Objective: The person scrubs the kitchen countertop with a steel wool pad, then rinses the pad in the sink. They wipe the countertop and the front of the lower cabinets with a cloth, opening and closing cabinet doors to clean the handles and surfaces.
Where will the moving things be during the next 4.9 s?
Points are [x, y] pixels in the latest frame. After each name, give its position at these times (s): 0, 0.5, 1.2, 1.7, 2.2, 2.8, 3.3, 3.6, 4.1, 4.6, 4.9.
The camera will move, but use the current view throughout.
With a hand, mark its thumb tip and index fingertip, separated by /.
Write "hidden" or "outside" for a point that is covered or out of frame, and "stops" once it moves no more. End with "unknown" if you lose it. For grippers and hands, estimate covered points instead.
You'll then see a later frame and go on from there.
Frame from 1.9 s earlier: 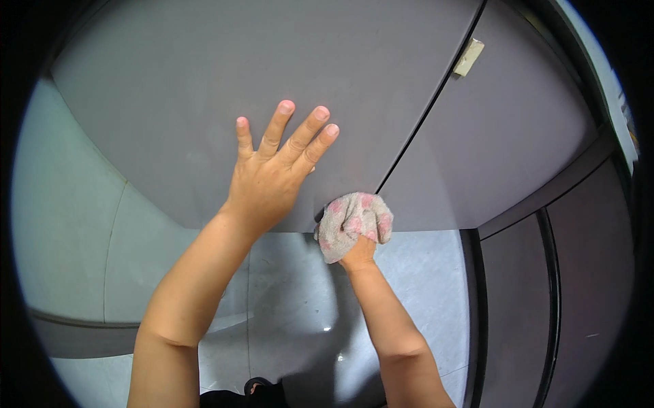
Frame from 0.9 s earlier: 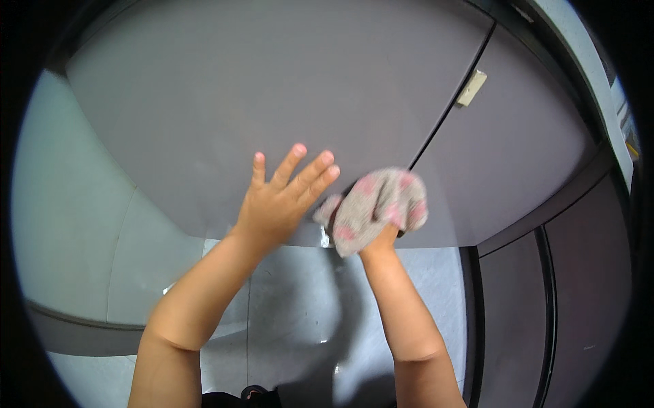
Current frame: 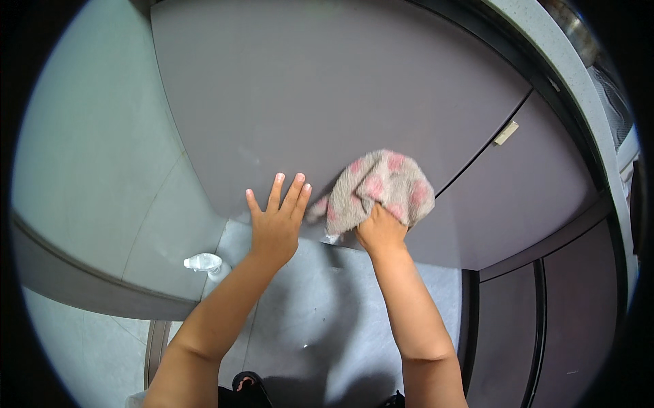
gray cloth with pink spots: [378, 190] [372, 193] [372, 203] [391, 184] [370, 205] [371, 183] [381, 192] [381, 188] [407, 176] [419, 146] [415, 172]
right hand: [349, 201]/[359, 175] [341, 207]/[351, 184] [346, 208]/[359, 184] [357, 205]/[370, 180] [354, 214]/[364, 189] [352, 209]/[358, 188] [373, 193]/[374, 172] [376, 186]/[372, 169] [398, 173]/[401, 146] [405, 165]/[404, 147] [405, 180]/[406, 154]

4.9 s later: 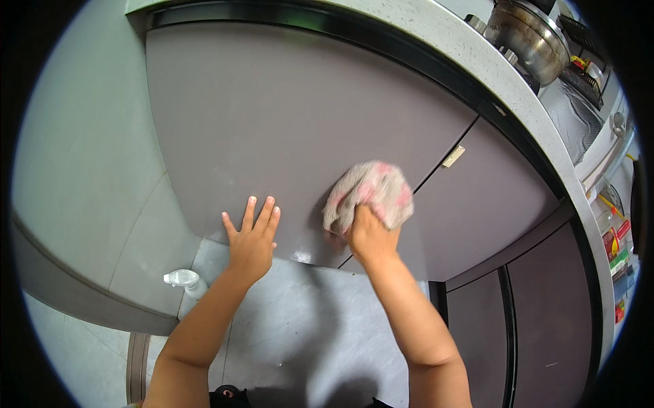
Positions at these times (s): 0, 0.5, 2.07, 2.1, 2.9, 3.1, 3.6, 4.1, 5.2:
gray cloth with pink spots: [369, 195] [390, 152] [333, 213] [335, 204] [337, 192] [340, 204] [356, 194] [338, 207] [364, 256]
left hand: [272, 243]/[276, 211] [270, 245]/[273, 211] [271, 245]/[274, 215] [269, 244]/[274, 214] [268, 244]/[272, 214] [269, 243]/[273, 213] [271, 245]/[273, 213] [276, 247]/[275, 214] [333, 188]/[322, 195]
right hand: [360, 202]/[361, 179] [365, 174]/[373, 160] [321, 223]/[323, 202] [322, 218]/[323, 200] [328, 212]/[332, 192] [328, 214]/[332, 195] [335, 207]/[344, 196] [330, 219]/[332, 203] [349, 266]/[354, 249]

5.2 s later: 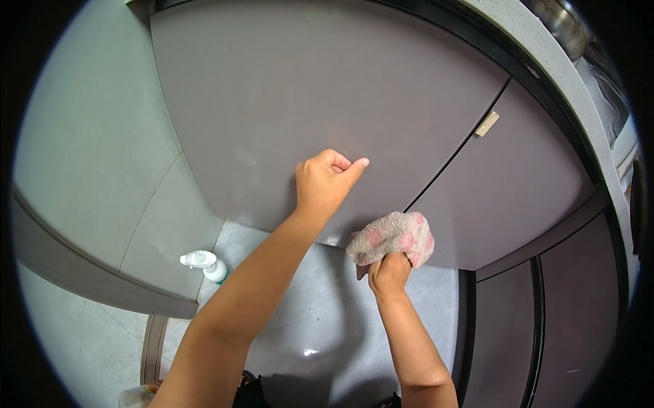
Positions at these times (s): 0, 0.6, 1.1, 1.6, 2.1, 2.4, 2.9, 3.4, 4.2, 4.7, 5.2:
gray cloth with pink spots: [391, 239] [388, 234] [375, 207] [374, 166] [375, 137] [349, 183] [345, 122] [334, 64] [368, 211] [365, 208] [254, 69]
left hand: [357, 162]/[345, 170] [359, 163]/[347, 169] [337, 162]/[329, 166] [287, 164]/[278, 171] [289, 167]/[280, 173] [289, 166]/[282, 173] [279, 169]/[273, 174] [255, 164]/[250, 169] [251, 83]/[245, 96] [256, 86]/[251, 98] [226, 135]/[224, 142]
right hand: [375, 249]/[381, 231] [374, 248]/[380, 228] [362, 222]/[365, 201] [353, 179]/[360, 162] [358, 152]/[360, 131] [347, 176]/[352, 149] [334, 149]/[327, 120] [328, 93]/[335, 45] [367, 222]/[357, 206] [363, 215]/[353, 201] [254, 90]/[244, 72]

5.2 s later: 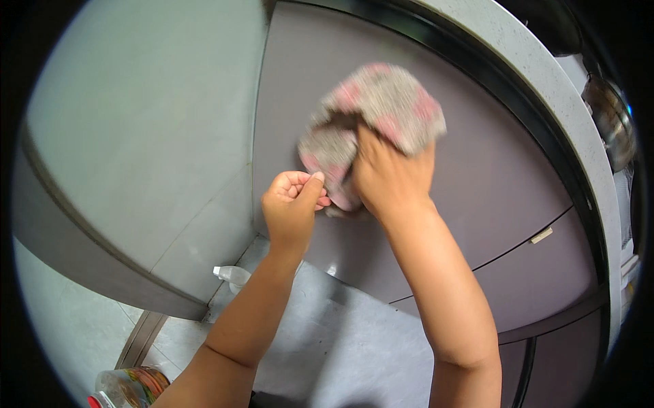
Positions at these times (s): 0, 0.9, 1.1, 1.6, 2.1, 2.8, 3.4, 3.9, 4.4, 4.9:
gray cloth with pink spots: [372, 117] [399, 220] [395, 219] [394, 219] [390, 215] [383, 153] [456, 199] [395, 278] stops
left hand: [318, 172]/[312, 178] [366, 97]/[359, 116] [369, 97]/[362, 114] [368, 105]/[362, 121] [368, 106]/[363, 123] [298, 181]/[298, 195] [335, 203]/[331, 215] [368, 193]/[363, 203] [369, 182]/[365, 193] [375, 188]/[370, 200]
right hand: [367, 140]/[359, 116] [394, 230]/[392, 208] [389, 232]/[388, 208] [389, 231]/[387, 207] [386, 227]/[386, 205] [372, 177]/[374, 151] [447, 222]/[472, 202] [390, 289]/[391, 272] stops

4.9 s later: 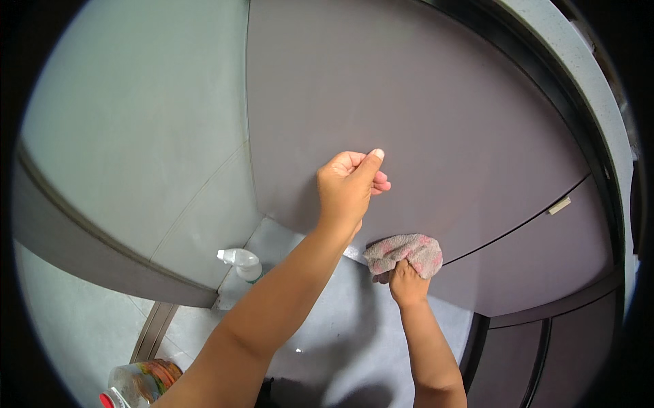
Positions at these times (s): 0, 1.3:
left hand: [377, 157]/[372, 170] [397, 177]/[392, 190]

